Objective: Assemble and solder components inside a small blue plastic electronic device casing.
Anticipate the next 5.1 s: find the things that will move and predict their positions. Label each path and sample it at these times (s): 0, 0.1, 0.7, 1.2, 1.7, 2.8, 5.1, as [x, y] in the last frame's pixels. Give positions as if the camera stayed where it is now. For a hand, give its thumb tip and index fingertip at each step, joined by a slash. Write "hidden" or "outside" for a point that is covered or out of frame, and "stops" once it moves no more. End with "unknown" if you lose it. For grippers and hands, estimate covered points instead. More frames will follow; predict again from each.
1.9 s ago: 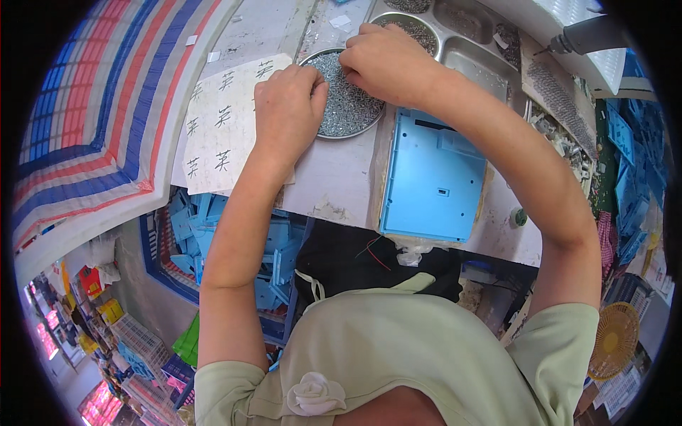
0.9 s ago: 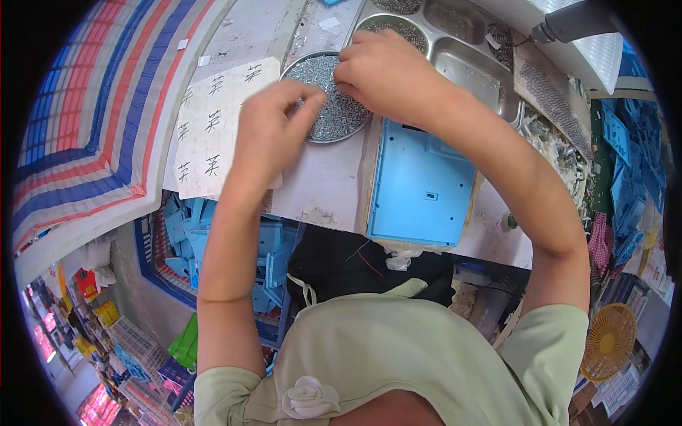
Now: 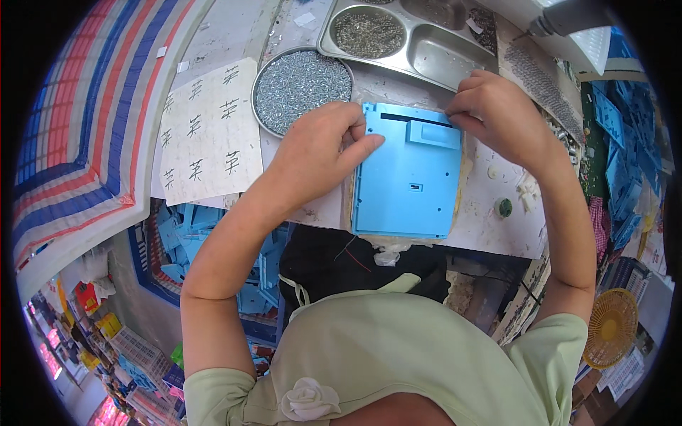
left hand: [373, 141]/[351, 139] [348, 121]/[329, 118] [289, 86]/[285, 83] [433, 213]/[433, 204] [382, 180]/[383, 154] [426, 219]/[434, 214] [297, 68]/[284, 74]
right hand: [459, 118]/[458, 113] [452, 105]/[452, 101] [324, 61]/[336, 55] [476, 174]/[479, 171] [443, 178]/[458, 173] [456, 174]/[469, 170] unknown

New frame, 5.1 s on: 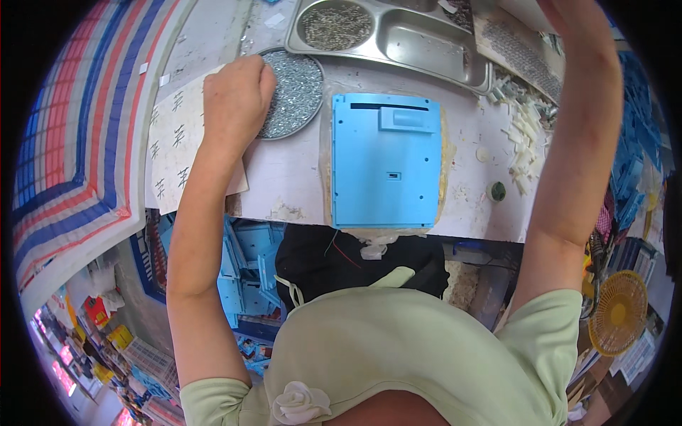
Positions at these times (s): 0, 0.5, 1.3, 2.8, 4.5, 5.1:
grey electric screwdriver: hidden [603, 266] [573, 284] [600, 128] [411, 7] [413, 15]
left hand: [272, 69]/[260, 76] [406, 210]/[408, 202] [397, 198]/[388, 191] [391, 205]/[390, 195] [284, 105]/[275, 95] [290, 99]/[280, 105]

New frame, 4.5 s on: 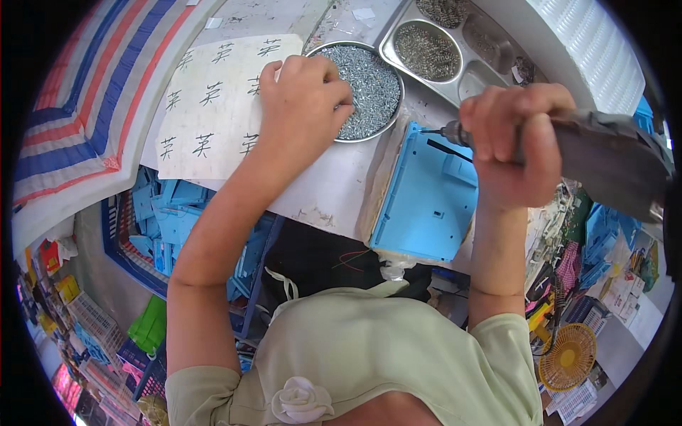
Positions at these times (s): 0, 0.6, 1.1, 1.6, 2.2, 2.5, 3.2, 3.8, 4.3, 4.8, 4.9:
grey electric screwdriver: [581, 154] [555, 129] [562, 154] [574, 259] [513, 302] [538, 324] [514, 365] [476, 353] [584, 267] [565, 301] [574, 308]
left hand: [348, 104]/[344, 91] [360, 102]/[346, 104] [385, 157]/[393, 149] [394, 190]/[401, 180] [360, 100]/[353, 96] [376, 144]/[365, 137] [377, 233]/[389, 224] [341, 196]/[370, 180] [433, 212]/[454, 201] [440, 210]/[458, 191] [443, 171]/[453, 144]
right hand: [547, 132]/[527, 108] [471, 92]/[471, 103] [466, 128]/[470, 125] [540, 256]/[520, 206] [386, 265]/[411, 251] [463, 324]/[476, 281] [485, 371]/[487, 318] [376, 325]/[396, 294] [560, 241]/[563, 222] [527, 284]/[526, 264] [544, 296]/[544, 273]

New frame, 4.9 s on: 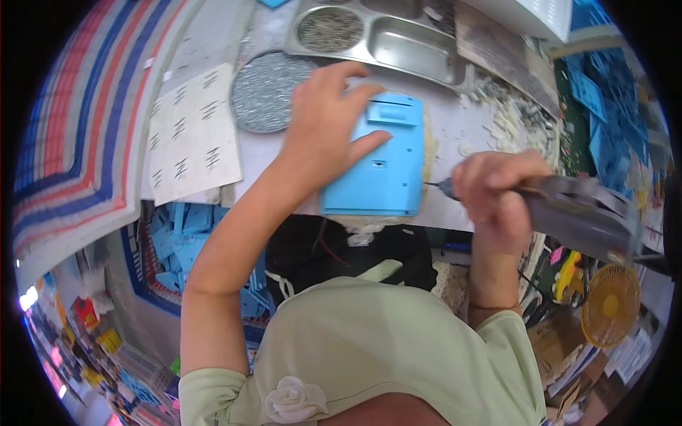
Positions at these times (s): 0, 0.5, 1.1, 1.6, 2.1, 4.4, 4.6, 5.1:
blue casing with closed back cover: [375, 155] [209, 258] hidden hidden hidden hidden hidden hidden
grey electric screwdriver: [559, 211] [608, 164] [600, 113] [608, 124] [622, 128] outside stops
left hand: [377, 126]/[375, 97] [201, 275]/[193, 277] [172, 12]/[161, 3] outside outside [340, 126]/[363, 91] [357, 187]/[367, 158] [349, 207]/[357, 200]
right hand: [504, 204]/[498, 178] [581, 161]/[568, 131] [573, 107]/[559, 91] [589, 138]/[586, 136] [589, 128]/[583, 124] [417, 151]/[405, 106] [420, 158]/[420, 120] [441, 161]/[436, 144]

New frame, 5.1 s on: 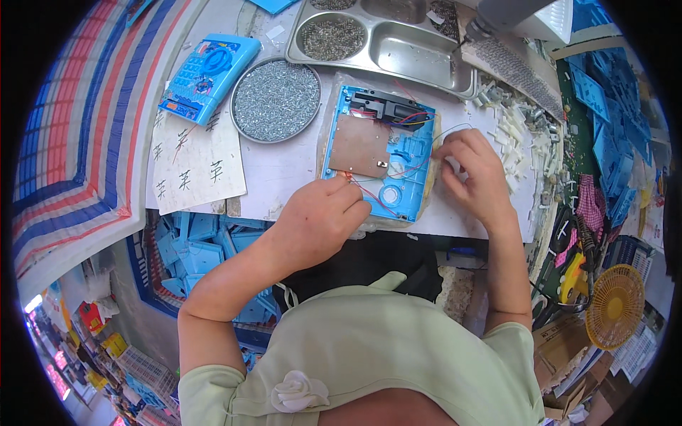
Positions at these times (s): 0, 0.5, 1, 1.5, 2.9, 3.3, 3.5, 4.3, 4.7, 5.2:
left hand: [354, 217]/[362, 211] [351, 221]/[361, 214] [370, 220]/[385, 203] [371, 234]/[384, 212] [332, 229]/[332, 216] [338, 224]/[344, 211] [339, 230]/[344, 218] [338, 223]/[340, 211] stops
right hand: [445, 167]/[440, 150] [450, 162]/[447, 153] [389, 261]/[389, 247] [410, 178]/[409, 147] [349, 227]/[351, 208] outside unknown

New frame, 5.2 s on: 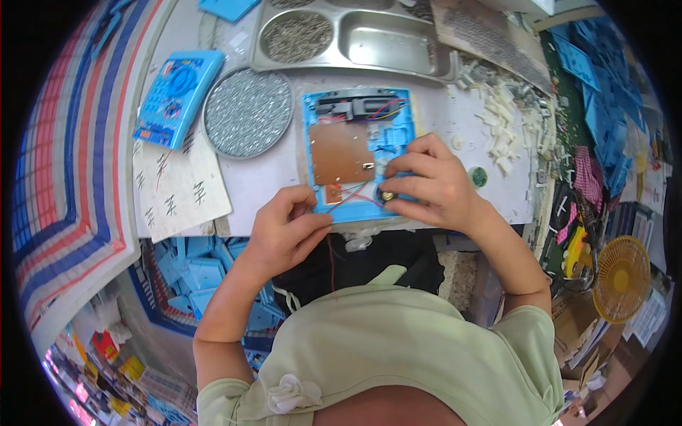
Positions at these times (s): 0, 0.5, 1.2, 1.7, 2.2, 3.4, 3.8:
open blue casing with circuit board: [360, 155] [372, 146] stops
small white plastic lever: hidden hidden [498, 150] [506, 161] [499, 163] [484, 198] [426, 213]
tiny metal spring: hidden hidden hidden hidden [388, 41] [447, 180] [401, 208]
left hand: [324, 227]/[326, 218] [323, 103]/[323, 88] [378, 5]/outside [402, 7]/[386, 10] [399, 45]/[400, 40] [428, 171]/[428, 165] [384, 201]/[395, 205]
right hand: [397, 203]/[394, 184] [488, 119]/[493, 106] [499, 162]/[506, 148] [504, 170]/[512, 155] [494, 172]/[502, 155] [467, 204]/[485, 180] [427, 224]/[432, 202]

